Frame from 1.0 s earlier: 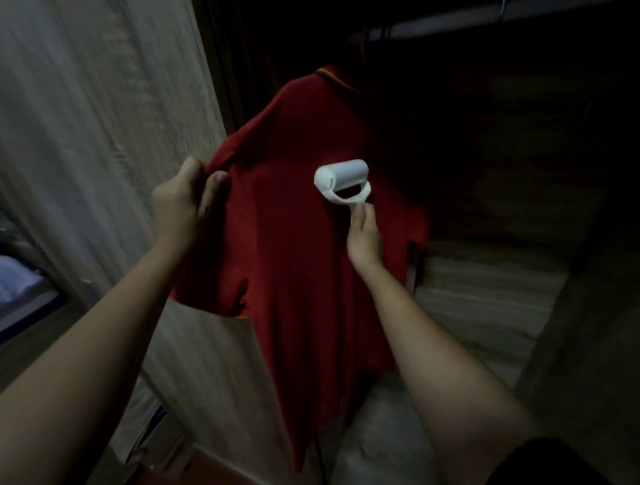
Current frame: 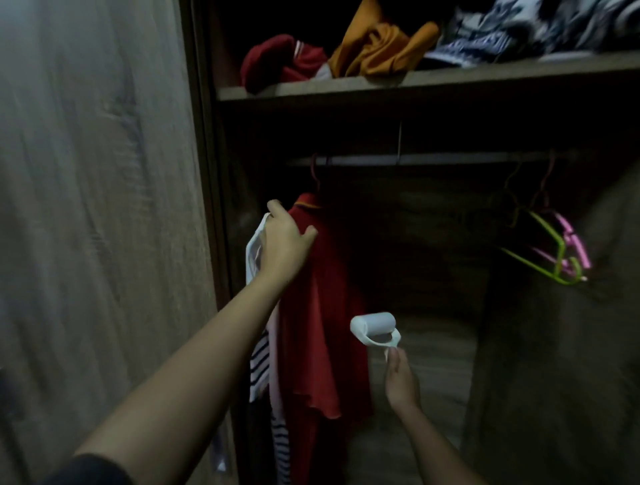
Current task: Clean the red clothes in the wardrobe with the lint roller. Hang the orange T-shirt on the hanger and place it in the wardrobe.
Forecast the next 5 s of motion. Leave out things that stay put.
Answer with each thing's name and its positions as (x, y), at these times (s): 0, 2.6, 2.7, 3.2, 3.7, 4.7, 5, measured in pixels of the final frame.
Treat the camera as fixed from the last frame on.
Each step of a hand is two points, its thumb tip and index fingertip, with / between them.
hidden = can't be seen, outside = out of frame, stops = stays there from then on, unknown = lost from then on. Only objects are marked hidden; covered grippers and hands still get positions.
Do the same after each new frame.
orange T-shirt: (380, 48) (380, 48) (380, 48) (380, 48) (380, 48) (380, 48) (356, 63)

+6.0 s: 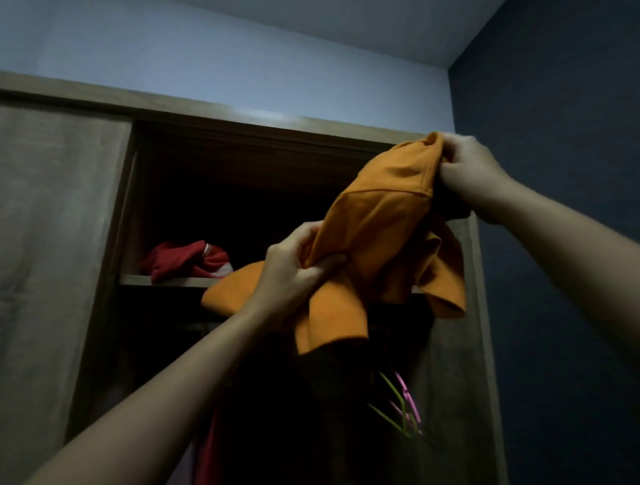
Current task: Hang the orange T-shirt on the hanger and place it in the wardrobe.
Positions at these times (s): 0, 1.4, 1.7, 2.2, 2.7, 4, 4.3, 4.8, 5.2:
orange T-shirt: (370, 245) outside outside outside outside outside outside outside outside
green plastic hanger: (392, 405) (392, 405) (392, 405) (392, 405) (392, 405) (377, 374) (344, 377) (239, 437) (254, 458)
left hand: (342, 257)/(336, 224) (309, 345)/(324, 348) (308, 395)/(305, 405) (318, 444)/(319, 443) (310, 467)/outside (378, 363)/(372, 359) (344, 375)/(334, 369) (191, 456)/(212, 441) (207, 477)/(216, 454)
right hand: (421, 156)/(408, 158) outside (466, 409)/(460, 430) (433, 434)/(422, 422) (451, 457)/(437, 472) (426, 442)/(391, 407) (413, 450)/(380, 417) (366, 401)/(348, 375) (320, 403)/(295, 370)

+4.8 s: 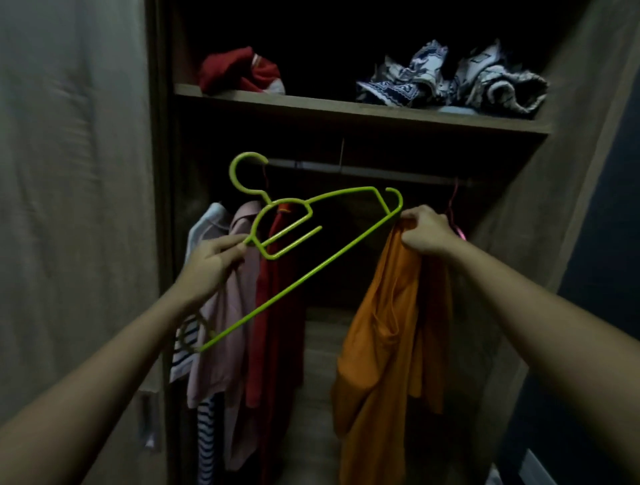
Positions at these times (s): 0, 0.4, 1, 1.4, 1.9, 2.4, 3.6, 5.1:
orange T-shirt: (390, 350) (365, 322) (387, 378) (396, 386) (373, 389) (358, 395) (300, 357) (351, 285)
green plastic hanger: (285, 240) (285, 254) (285, 263) (300, 234) (353, 233) (362, 266) (321, 238) hidden
left hand: (246, 245)/(262, 237) (257, 258)/(266, 248) (259, 260)/(272, 249) (349, 371)/(346, 344) (302, 331)/(300, 319) (264, 281)/(257, 284) (252, 258)/(262, 260) (258, 87)/(224, 50)
right hand: (410, 237)/(398, 215) (361, 227)/(341, 197) (344, 241)/(320, 214) (353, 216)/(351, 205) (407, 207)/(398, 208) (417, 261)/(408, 252) (396, 243)/(392, 238) (298, 85)/(305, 65)

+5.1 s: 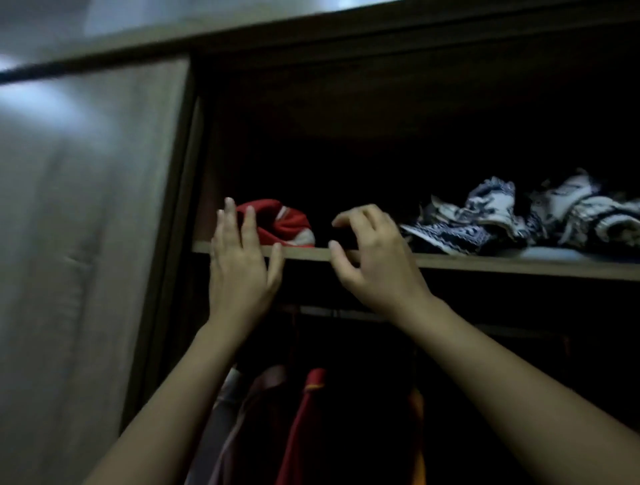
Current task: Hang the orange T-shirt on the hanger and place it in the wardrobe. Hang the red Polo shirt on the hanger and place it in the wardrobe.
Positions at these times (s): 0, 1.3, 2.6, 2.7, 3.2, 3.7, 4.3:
red polo shirt with white trim: (275, 223) (460, 225) hidden hidden hidden hidden hidden
pink plastic hanger: (593, 412) (593, 412) (593, 412) (593, 412) (593, 412) (593, 412) outside

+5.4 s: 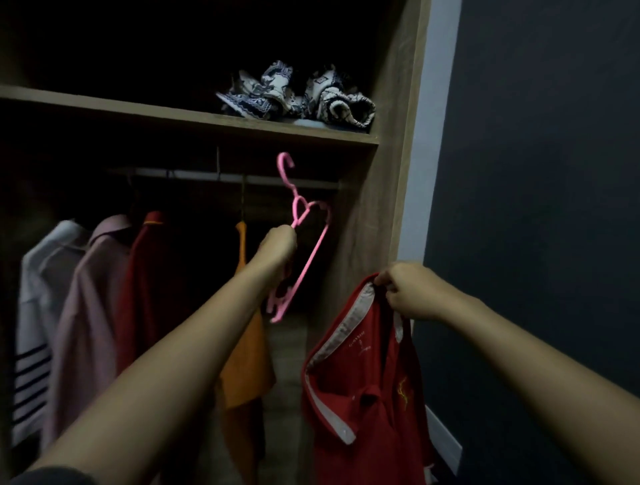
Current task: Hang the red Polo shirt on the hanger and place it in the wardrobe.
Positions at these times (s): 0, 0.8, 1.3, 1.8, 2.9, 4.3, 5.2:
red polo shirt with white trim: (368, 395) outside outside outside outside (285, 279) (276, 249)
pink plastic hanger: (298, 240) (329, 411) (361, 318) (465, 380) (337, 386) (282, 209) (272, 195)
left hand: (286, 240)/(291, 251) (241, 370)/(253, 355) (373, 484)/(367, 438) (221, 470)/(251, 374) (177, 394)/(208, 379) (293, 260)/(286, 230) (274, 190)/(261, 165)
right hand: (391, 292)/(372, 288) (364, 322)/(348, 295) (386, 261)/(397, 259) (503, 349)/(479, 336) (411, 348)/(401, 347) (281, 215)/(275, 214) (292, 172)/(290, 171)

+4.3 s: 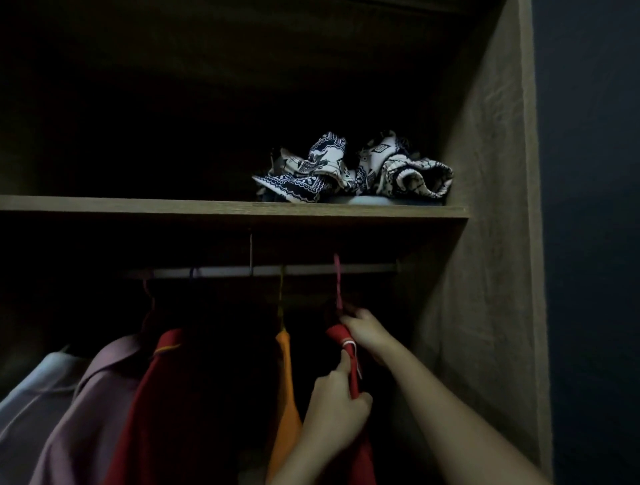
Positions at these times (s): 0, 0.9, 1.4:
red polo shirt with white trim: (355, 420) (353, 394) (353, 394)
left hand: (366, 392)/(348, 339) (342, 297)/(318, 259) (297, 205)/(263, 179)
right hand: (335, 314)/(325, 312) (354, 262)/(349, 260) (307, 185)/(311, 151)

